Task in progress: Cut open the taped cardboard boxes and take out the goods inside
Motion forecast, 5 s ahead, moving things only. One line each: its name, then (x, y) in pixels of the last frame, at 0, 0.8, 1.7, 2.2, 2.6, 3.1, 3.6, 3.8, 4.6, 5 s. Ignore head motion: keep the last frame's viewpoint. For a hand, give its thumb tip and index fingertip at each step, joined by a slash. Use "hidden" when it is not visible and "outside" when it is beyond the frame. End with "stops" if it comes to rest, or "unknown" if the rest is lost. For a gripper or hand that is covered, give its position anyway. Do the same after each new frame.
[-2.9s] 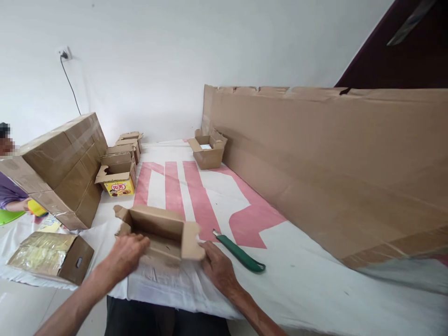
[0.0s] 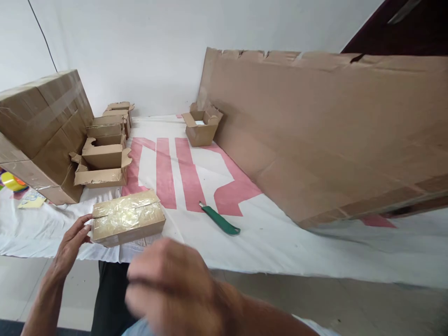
small cardboard box with yellowish tape: (128, 217) (135, 215) (134, 219) (134, 220) (134, 220) (132, 221) (135, 217) (135, 217) (137, 215) (139, 218)
green utility knife: (220, 219) (208, 213) (123, 210) (102, 212) (94, 215) (85, 215) (116, 209) (138, 205) (198, 215) (198, 222)
left hand: (92, 224)/(95, 217) (106, 221)/(109, 209) (109, 224)/(111, 212) (110, 223)/(112, 213) (110, 224)/(112, 212) (111, 221)/(113, 209) (110, 220)/(112, 210) (110, 219)/(111, 209) (113, 220)/(114, 198) (116, 233)/(111, 196)
right hand: (140, 313)/(119, 309) (202, 212)/(203, 209) (139, 202)/(138, 210) (126, 201)/(133, 210) (123, 202)/(129, 211) (113, 203)/(126, 211) (144, 198)/(157, 204) (158, 195)/(170, 201) (203, 218)/(202, 217) (181, 209)/(177, 202)

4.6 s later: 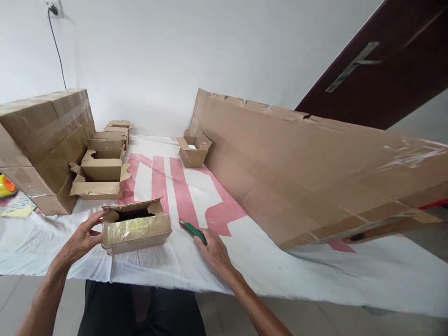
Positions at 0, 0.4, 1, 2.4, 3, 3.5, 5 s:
small cardboard box with yellowish tape: (137, 229) (137, 232) (134, 226) (138, 230) (138, 228) (137, 226) (156, 228)
green utility knife: (194, 231) (204, 241) stops
green and clear snack bag: hidden (133, 228) (133, 228) (133, 228) (133, 228) (133, 228) (138, 207)
left hand: (111, 233)/(112, 210) (113, 247)/(109, 208) (112, 244)/(109, 206) (118, 240)/(107, 218) (123, 246)/(110, 216) (123, 245)/(110, 217) (133, 225)/(124, 195)
right hand: (196, 236)/(195, 235) (177, 226)/(173, 218) (155, 238)/(155, 216) (160, 216)/(155, 222) (147, 231)/(152, 226) (152, 228)/(153, 229) (138, 189)/(143, 190)

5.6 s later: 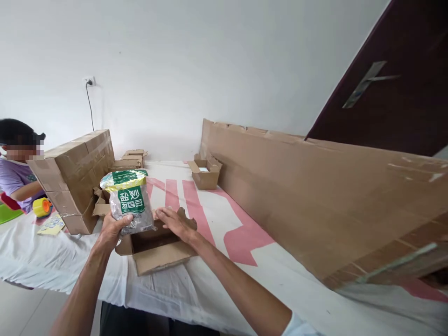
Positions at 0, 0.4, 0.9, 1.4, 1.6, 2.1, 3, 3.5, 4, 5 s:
empty open cardboard box: (102, 203) (102, 203) (102, 203) (102, 203) (102, 203) (102, 203) (102, 203) (121, 197) stops
green and clear snack bag: (130, 201) (133, 194) (135, 191) (138, 199) (137, 199) (137, 183) (179, 175) (238, 195) (234, 193) (208, 183)
left hand: (134, 216)/(132, 208) (136, 207)/(134, 194) (136, 207)/(135, 190) (137, 215)/(137, 198) (137, 214)/(137, 198) (136, 205)/(135, 187) (122, 211)/(117, 210) (123, 210)/(124, 215) (124, 209)/(123, 210) (126, 208)/(124, 208)
right hand: (155, 208)/(152, 212) (144, 201)/(143, 198) (142, 197)/(142, 193) (142, 202)/(143, 199) (143, 201)/(143, 198) (147, 191)/(143, 184) (180, 192)/(174, 185) (230, 214)/(225, 205) (226, 211)/(222, 203) (204, 203)/(203, 193)

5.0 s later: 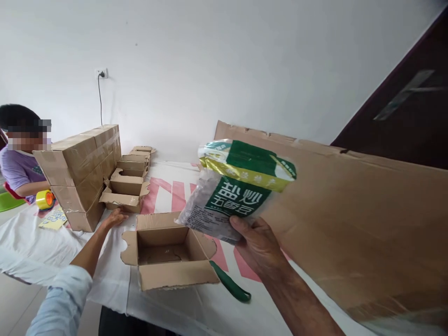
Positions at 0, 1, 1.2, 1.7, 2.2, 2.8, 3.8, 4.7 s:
empty open cardboard box: (125, 193) (130, 183) stops
small cardboard box with yellowish tape: (170, 252) (170, 252) (170, 252) (170, 252) (154, 235) (157, 240) stops
green and clear snack bag: (234, 191) (115, 207) (115, 212) (127, 201) stops
small white sticker: hidden hidden hidden hidden (172, 229) (189, 251) (192, 254) (243, 265)
left hand: (130, 207)/(128, 207) (101, 200)/(102, 201) (104, 207)/(104, 201) (144, 232)/(144, 224) (146, 262)/(143, 248) (149, 269)/(149, 259) (150, 269)/(153, 262) (154, 279)/(162, 268)
right hand: (227, 213)/(222, 201) (123, 214)/(122, 205) (124, 215)/(125, 209) (197, 201)/(195, 196) (218, 257)/(210, 253) (185, 261)/(188, 255) (194, 259)/(189, 260) (256, 264)/(242, 270)

